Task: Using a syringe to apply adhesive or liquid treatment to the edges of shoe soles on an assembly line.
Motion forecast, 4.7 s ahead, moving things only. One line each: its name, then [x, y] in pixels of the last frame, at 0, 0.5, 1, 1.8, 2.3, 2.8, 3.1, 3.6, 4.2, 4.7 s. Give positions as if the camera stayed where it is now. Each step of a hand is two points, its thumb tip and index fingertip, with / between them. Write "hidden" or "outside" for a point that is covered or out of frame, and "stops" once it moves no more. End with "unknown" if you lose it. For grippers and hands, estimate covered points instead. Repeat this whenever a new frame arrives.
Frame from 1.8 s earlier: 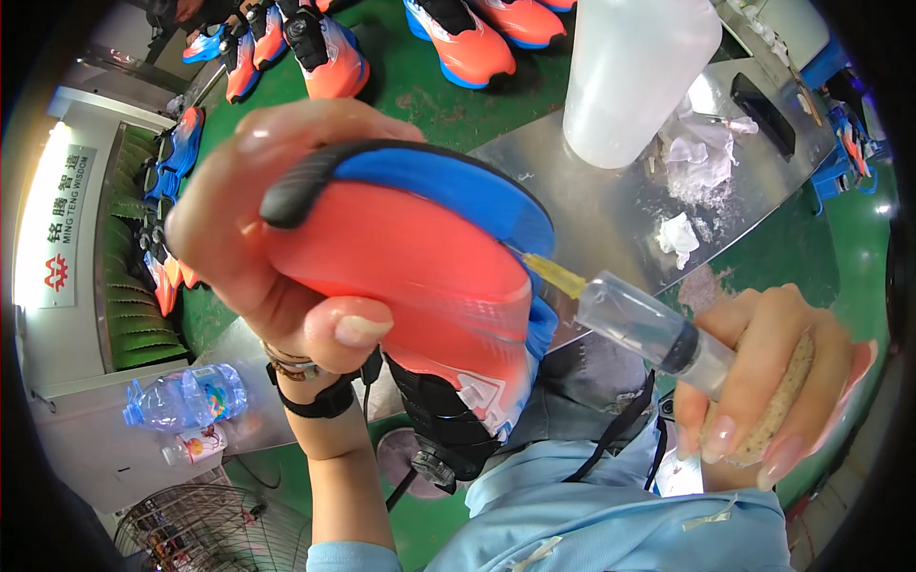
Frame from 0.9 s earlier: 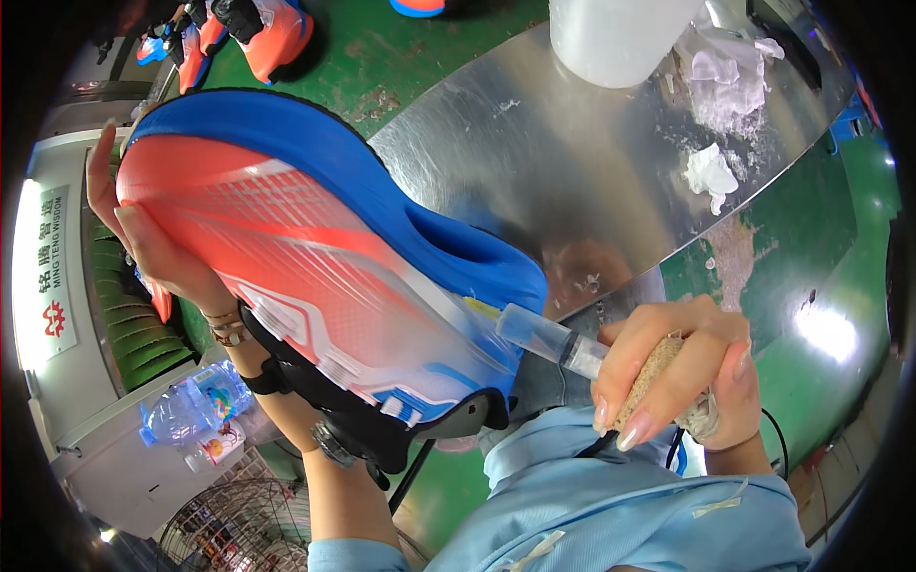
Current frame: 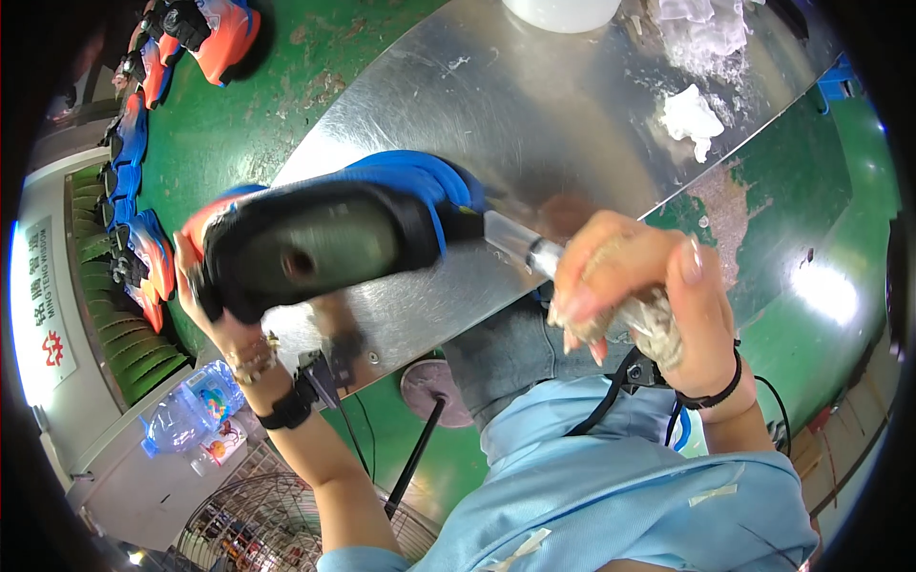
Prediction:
coral and blue sneaker: [336, 236] [384, 274] [422, 294] [457, 282] [464, 253] [431, 218] [420, 196] [389, 149] [173, 250] [162, 258]
coral and blue sneaker: [218, 31] [218, 31] [218, 31] [218, 31] [218, 31] [218, 31] [218, 31] [218, 31] [218, 31] [193, 43]
clear syringe with yellow needle: [524, 245] [494, 238] [507, 319] [686, 411] [736, 364] [728, 331] [707, 345] [765, 336] [750, 119] [757, 131]
beige sponge pad: [594, 307] [570, 274] [588, 367] [730, 510] [752, 485] [735, 479] [708, 481] [743, 462] [781, 215] [766, 157]
left hand: [192, 264]/[194, 237] [355, 412]/[370, 390] [466, 437]/[461, 378] [565, 365]/[593, 254] [589, 283]/[600, 173] [555, 176]/[590, 130] [525, 164]/[596, 156] [505, 123]/[544, 108] [183, 266]/[190, 255] [205, 67]/[225, 70]
right hand: [697, 237]/[573, 319] [670, 205]/[563, 212] [707, 286]/[588, 328] [822, 518]/[741, 519] unknown

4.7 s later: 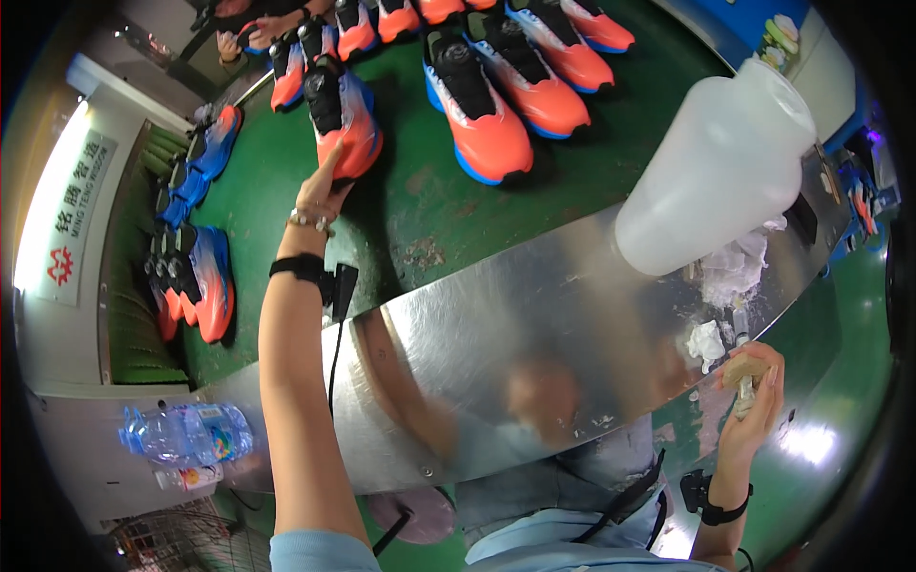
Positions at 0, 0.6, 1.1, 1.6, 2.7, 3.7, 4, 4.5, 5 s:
coral and blue sneaker: [343, 122] [395, 427] [391, 468] outside [505, 473] [397, 377] [397, 363] [416, 402] [469, 442]
clear syringe with yellow needle: [743, 352] [752, 374] [744, 391] [710, 551] [628, 462] [596, 458] [591, 434] [564, 420] [565, 460]
beige sponge pad: [744, 369] [754, 378] [743, 377] hidden [707, 498] [642, 484] [623, 473] [591, 446] [594, 481]
left hand: [333, 143]/[342, 153] [373, 508]/[386, 488] [299, 471]/[280, 447] [541, 564]/[467, 476] [427, 512]/[324, 239] [323, 438]/[339, 442] [290, 295]/[264, 258] [331, 471]/[353, 462] [469, 535]/[479, 498]

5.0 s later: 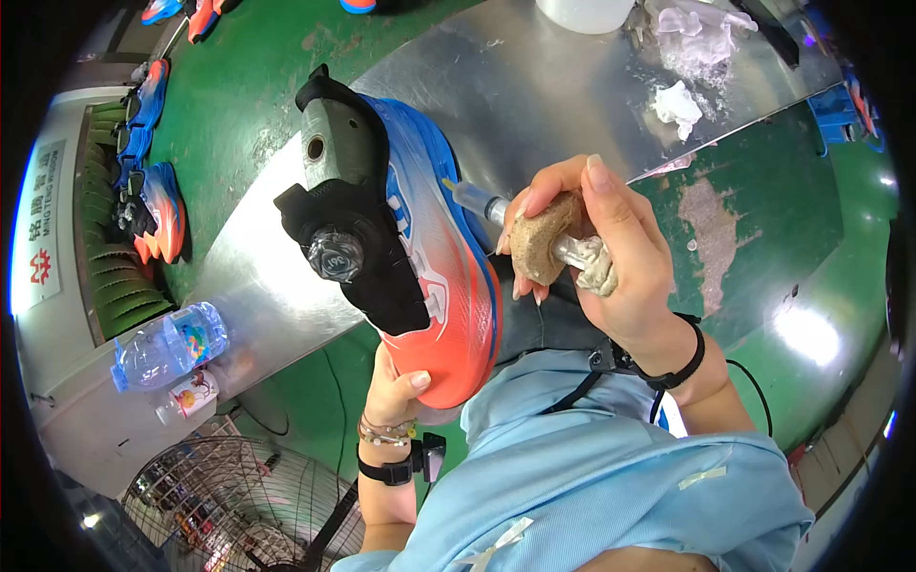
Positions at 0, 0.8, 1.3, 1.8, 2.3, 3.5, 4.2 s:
coral and blue sneaker: [405, 250] [435, 209] [452, 162] [432, 115] [424, 93] [161, 170] [161, 170]
coral and blue sneaker: [358, 6] [358, 6] [358, 6] [358, 6] [358, 6] [358, 6] [342, 65]
clear syringe with yellow needle: [487, 206] [657, 279] [690, 238] [671, 220] [640, 209] [743, 119] [746, 117]
beige sponge pad: [541, 239] [743, 360] [756, 341] [729, 352] [687, 333] [742, 113] [751, 141]
left hand: [424, 374]/[438, 329] [513, 289]/[547, 202] [546, 211]/[568, 136] [492, 106]/[551, 86] [489, 85]/[539, 89] [169, 149]/[193, 127] [294, 189]/[324, 164]
right hand: [614, 163]/[531, 203] [838, 317]/[778, 326] [852, 336]/[801, 320] [823, 360]/[752, 353] [791, 361]/[671, 339] [781, 125]/[743, 98] [783, 146]/[750, 121]

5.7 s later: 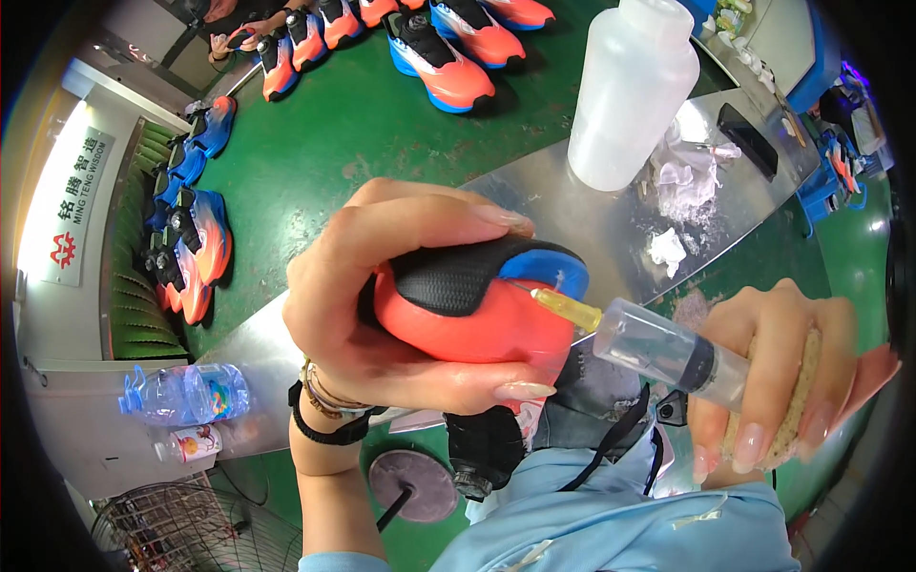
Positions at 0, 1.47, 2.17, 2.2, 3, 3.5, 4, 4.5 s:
coral and blue sneaker: [479, 329] [375, 307] [357, 320] [358, 320] [392, 339] [440, 361] [443, 359] [455, 342]
clear syringe with yellow needle: [666, 350] [549, 333] [564, 350] [565, 347] [535, 312] [529, 339] [549, 381] [623, 386]
beige sponge pad: [780, 403] [614, 359] [618, 372] [618, 371] [571, 344] [566, 368] [596, 405] [683, 426]
left hand: [525, 410]/[462, 202] [295, 180]/[294, 138] [252, 197]/[259, 185] [252, 199]/[258, 188] [303, 401]/[319, 398] [453, 474]/[446, 435] [474, 472]/[482, 425] [538, 410]/[560, 348]
right hand: [886, 341]/[803, 434] [681, 298]/[598, 356] [667, 325]/[613, 351] [666, 325]/[612, 350] [624, 305]/[569, 326] [623, 322]/[565, 341] [657, 344]/[580, 386] [760, 374]/[684, 400]

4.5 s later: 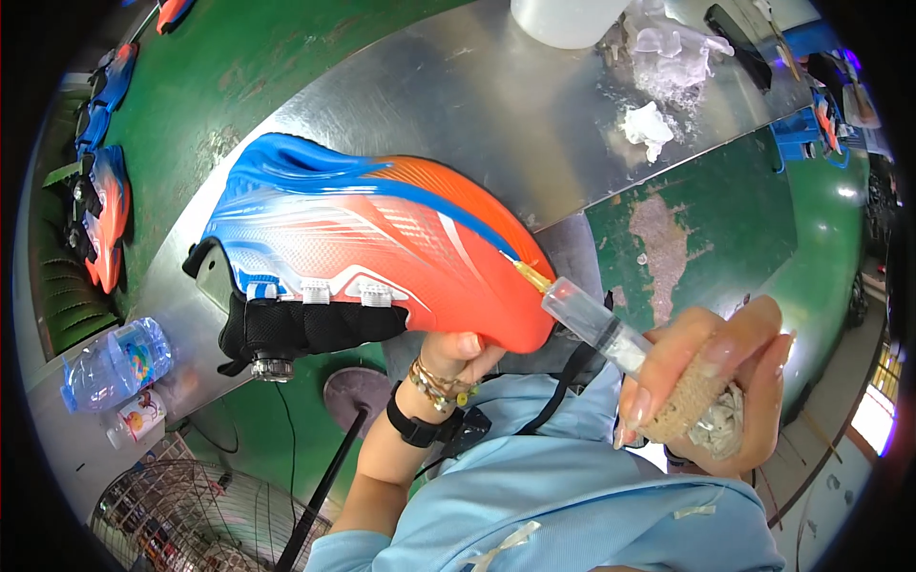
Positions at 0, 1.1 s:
coral and blue sneaker: [365, 250] [384, 139]
clear syringe with yellow needle: [591, 322] [630, 250]
beige sponge pad: [687, 398] [678, 378]
left hand: [465, 343]/[496, 252] [477, 151]/[506, 135]
right hand: [802, 330]/[695, 359] [773, 415]/[705, 348]

